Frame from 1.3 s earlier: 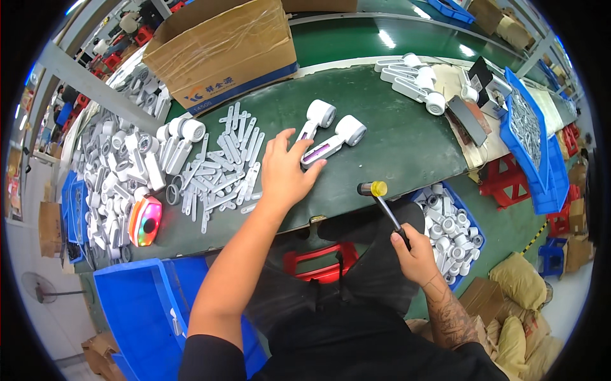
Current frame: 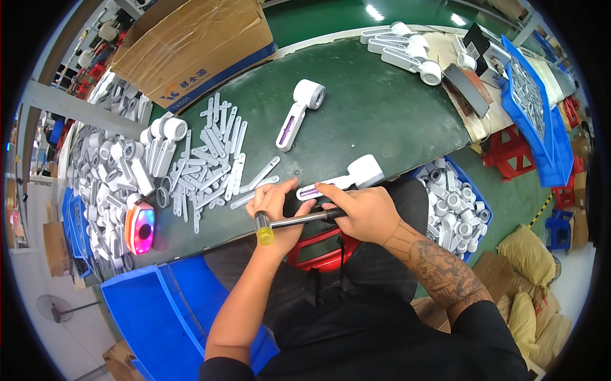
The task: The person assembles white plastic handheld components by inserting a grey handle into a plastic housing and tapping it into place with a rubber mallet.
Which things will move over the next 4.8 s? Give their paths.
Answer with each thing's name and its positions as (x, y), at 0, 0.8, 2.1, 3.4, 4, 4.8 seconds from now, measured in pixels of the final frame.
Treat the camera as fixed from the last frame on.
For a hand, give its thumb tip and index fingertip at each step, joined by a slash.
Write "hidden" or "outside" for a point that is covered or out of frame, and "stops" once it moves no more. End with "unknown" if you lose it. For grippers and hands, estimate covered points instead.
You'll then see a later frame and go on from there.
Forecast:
yellow-tipped rubber mallet: (301, 220) (307, 222) (311, 225) (350, 139) (324, 138) (323, 137)
white plastic housing: (344, 181) (344, 181) (347, 182) (334, 178) (314, 176) (322, 172)
grey handle cover strip: hidden hidden hidden hidden (228, 141) (299, 181)
left hand: (311, 203)/(299, 185) (307, 205)/(307, 195) (309, 204)/(308, 196) (239, 140)/(234, 138) (246, 140)/(243, 133) (308, 183)/(308, 173)
right hand: (336, 211)/(321, 187) (340, 211)/(326, 187) (346, 212)/(329, 189) (345, 175)/(359, 151) (325, 173)/(337, 147) (329, 173)/(339, 147)

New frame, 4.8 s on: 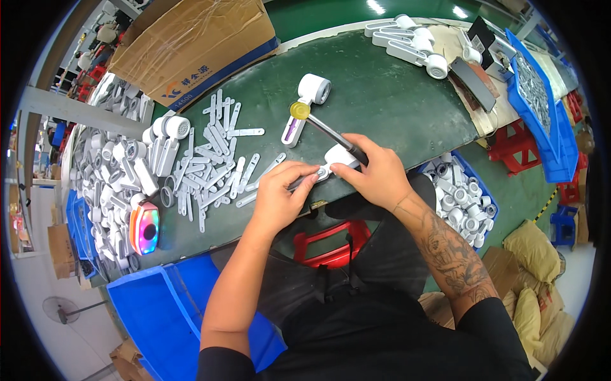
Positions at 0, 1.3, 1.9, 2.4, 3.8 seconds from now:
yellow-tipped rubber mallet: (329, 131) (332, 188) (337, 172) (344, 182) (329, 186)
left hand: (315, 179)/(315, 169) (302, 192)/(292, 178) (304, 191)/(293, 180) (305, 189)/(295, 180) (305, 190)/(286, 158)
right hand: (337, 168)/(346, 142) (364, 212)/(354, 186) (369, 198)/(358, 174) (371, 204)/(363, 182) (362, 206)/(349, 185)

